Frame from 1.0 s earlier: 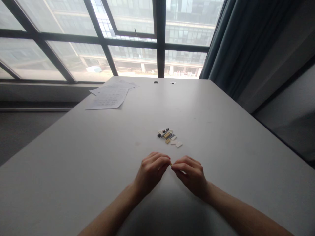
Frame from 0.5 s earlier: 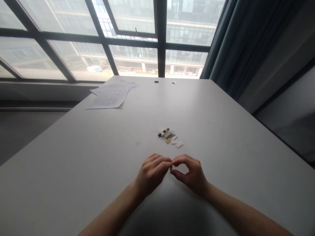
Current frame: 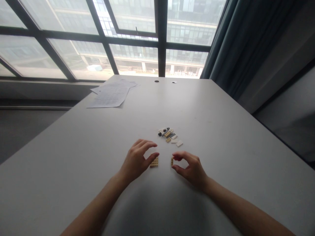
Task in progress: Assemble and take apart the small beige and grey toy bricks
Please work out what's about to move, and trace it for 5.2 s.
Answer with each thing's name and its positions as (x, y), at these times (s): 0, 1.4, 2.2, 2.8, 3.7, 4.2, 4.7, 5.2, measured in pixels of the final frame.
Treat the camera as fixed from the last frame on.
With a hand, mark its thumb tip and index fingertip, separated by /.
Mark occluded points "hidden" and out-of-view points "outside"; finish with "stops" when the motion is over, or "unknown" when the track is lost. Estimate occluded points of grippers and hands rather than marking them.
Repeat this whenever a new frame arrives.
narrow beige brick: (172, 161) (169, 159) (169, 157) (170, 155) (168, 158) (169, 158) (170, 155) (171, 154)
small beige plate: (168, 140) (168, 140) (169, 140) (166, 143) (167, 156) (167, 155) (168, 154) (170, 155)
left hand: (158, 154)/(157, 148) (157, 166)/(157, 154) (167, 145)/(171, 141) (164, 144)/(164, 147) (166, 157)/(167, 158) (166, 159)/(168, 162) (166, 157)/(168, 159) (168, 161)/(169, 160)
right hand: (174, 166)/(173, 156) (171, 162)/(168, 156) (172, 158)/(170, 154) (172, 156)/(169, 149) (170, 157)/(170, 157) (170, 160)/(172, 158) (170, 159)/(172, 155) (172, 156)/(172, 150)

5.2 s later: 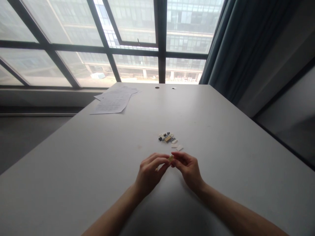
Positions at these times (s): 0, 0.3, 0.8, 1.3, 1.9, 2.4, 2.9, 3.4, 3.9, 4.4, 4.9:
narrow beige brick: (172, 159) (171, 162) (171, 161) (171, 161) (170, 160) (169, 161) (168, 160) (167, 160) stops
small beige plate: (170, 159) (169, 161) (169, 160) (163, 155) (167, 161) (166, 161) (165, 160) (165, 160) stops
left hand: (169, 165)/(170, 165) (170, 167)/(170, 167) (170, 164)/(170, 158) (163, 158)/(164, 152) (165, 164)/(167, 155) (166, 162)/(166, 159) (166, 162)/(166, 159) (167, 162)/(165, 157) (153, 176)/(154, 154) (153, 174)/(154, 155) (153, 173)/(153, 156)
right hand: (172, 161)/(172, 154) (172, 162)/(172, 161) (172, 162)/(172, 159) (174, 161)/(172, 155) (172, 163)/(169, 157) (170, 162)/(168, 159) (170, 162)/(167, 158) (169, 162)/(166, 158) (168, 165)/(167, 156) (166, 164)/(165, 159) (165, 163)/(164, 155)

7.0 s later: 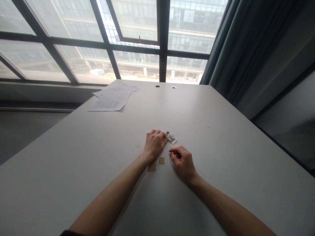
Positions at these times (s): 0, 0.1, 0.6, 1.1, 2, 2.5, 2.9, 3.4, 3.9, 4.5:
long beige plate: (167, 138) (167, 138) (165, 136) (165, 152) (168, 156) stops
left hand: (166, 141)/(166, 139) (166, 141)/(166, 140) (166, 137)/(165, 135) (165, 155)/(161, 152) (165, 159)/(168, 153) (169, 164)/(170, 154) (167, 161)/(167, 155) (166, 161)/(163, 158) (164, 159)/(164, 155) (164, 158)/(165, 156)
right hand: (172, 154)/(169, 153) (172, 154)/(169, 153) (173, 154)/(170, 150) (166, 160)/(169, 148) (165, 160)/(166, 153) (171, 158)/(173, 171) (168, 159)/(166, 162) (167, 160)/(167, 157) (169, 158)/(170, 155) (170, 157)/(170, 158)

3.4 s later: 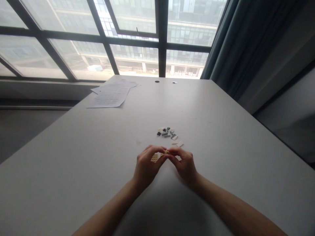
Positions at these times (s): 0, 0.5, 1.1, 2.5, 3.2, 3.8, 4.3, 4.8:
long beige plate: (167, 152) (168, 152) (168, 152) (167, 158) (174, 158) stops
narrow grey brick: (164, 133) (164, 133) (164, 133) (164, 133) (164, 133) (164, 133) (174, 153) (176, 156)
left hand: (167, 156)/(164, 154) (165, 155)/(165, 150) (165, 154)/(165, 152) (171, 163)/(168, 160) (158, 138)/(160, 134) (164, 137)/(165, 136) (170, 155)/(172, 153) (172, 157)/(174, 157)
right hand: (168, 156)/(167, 153) (170, 154)/(171, 151) (171, 153)/(171, 153) (169, 162)/(168, 156) (175, 161)/(173, 154) (174, 161)/(173, 151) (178, 155)/(176, 153) (179, 154)/(178, 161)

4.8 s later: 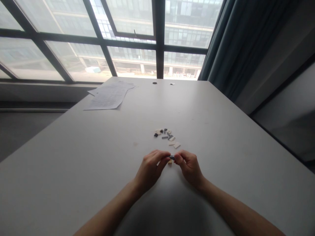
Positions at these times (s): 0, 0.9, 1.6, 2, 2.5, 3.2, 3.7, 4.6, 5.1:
left hand: (168, 159)/(170, 158) (168, 161)/(172, 154) (171, 162)/(168, 160) (173, 164)/(174, 161) (171, 163)/(170, 155) (167, 164)/(167, 154) (166, 163)/(168, 156) (167, 163)/(168, 153) (156, 148)/(155, 141)
right hand: (176, 156)/(175, 163) (173, 160)/(171, 158) (174, 158)/(171, 161) (175, 157)/(172, 154) (173, 159)/(173, 152) (173, 164)/(169, 155) (173, 164)/(170, 156) (173, 164)/(170, 154) (169, 164)/(167, 154)

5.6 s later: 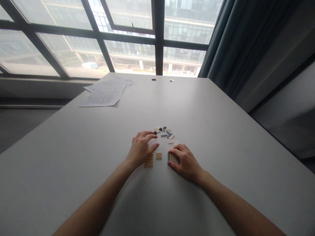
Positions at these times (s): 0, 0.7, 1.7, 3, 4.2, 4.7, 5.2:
small black brick: (155, 133) (154, 133) (169, 163) (168, 161) (160, 170) stops
left hand: (158, 143)/(157, 138) (153, 135)/(154, 131) (168, 159)/(169, 168) (165, 164)/(167, 159) (160, 171)/(160, 170) (154, 164)/(154, 157) (147, 157)/(148, 153)
right hand: (170, 163)/(168, 153) (169, 162)/(169, 152) (169, 167)/(170, 158) (173, 161)/(171, 163) (177, 157)/(173, 156) (180, 145)/(181, 137) (169, 138)/(172, 135)

